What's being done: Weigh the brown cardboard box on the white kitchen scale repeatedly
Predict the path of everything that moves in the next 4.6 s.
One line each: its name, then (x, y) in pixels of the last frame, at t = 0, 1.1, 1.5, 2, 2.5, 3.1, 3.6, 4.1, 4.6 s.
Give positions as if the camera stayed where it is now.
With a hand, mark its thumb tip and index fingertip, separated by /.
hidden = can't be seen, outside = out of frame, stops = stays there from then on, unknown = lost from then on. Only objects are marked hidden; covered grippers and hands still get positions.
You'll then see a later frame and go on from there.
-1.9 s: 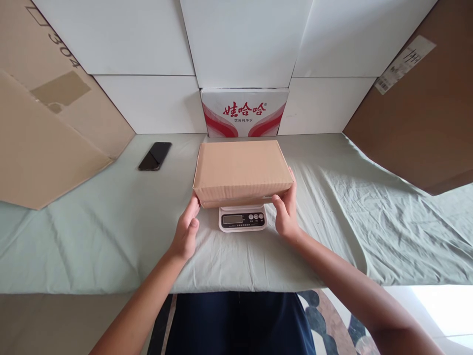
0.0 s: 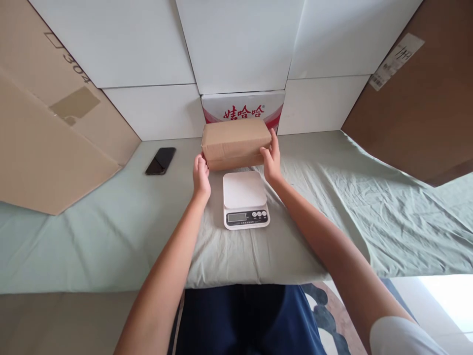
small brown cardboard box: (236, 144) (237, 149) (236, 138) (247, 172) stops
left hand: (199, 156)/(206, 150) (206, 162)/(212, 155) (209, 173)/(205, 151) (210, 222)/(206, 192) (209, 219)/(207, 191) (189, 215)/(178, 186) (190, 210)/(183, 183) (191, 207)/(183, 183) (193, 204)/(186, 182)
right hand: (264, 146)/(271, 128) (261, 158)/(260, 145) (260, 164)/(269, 138) (281, 201)/(285, 177) (279, 198)/(283, 176) (298, 187)/(304, 167) (293, 181)/(294, 169) (290, 180)/(289, 171) (292, 181)/(288, 174)

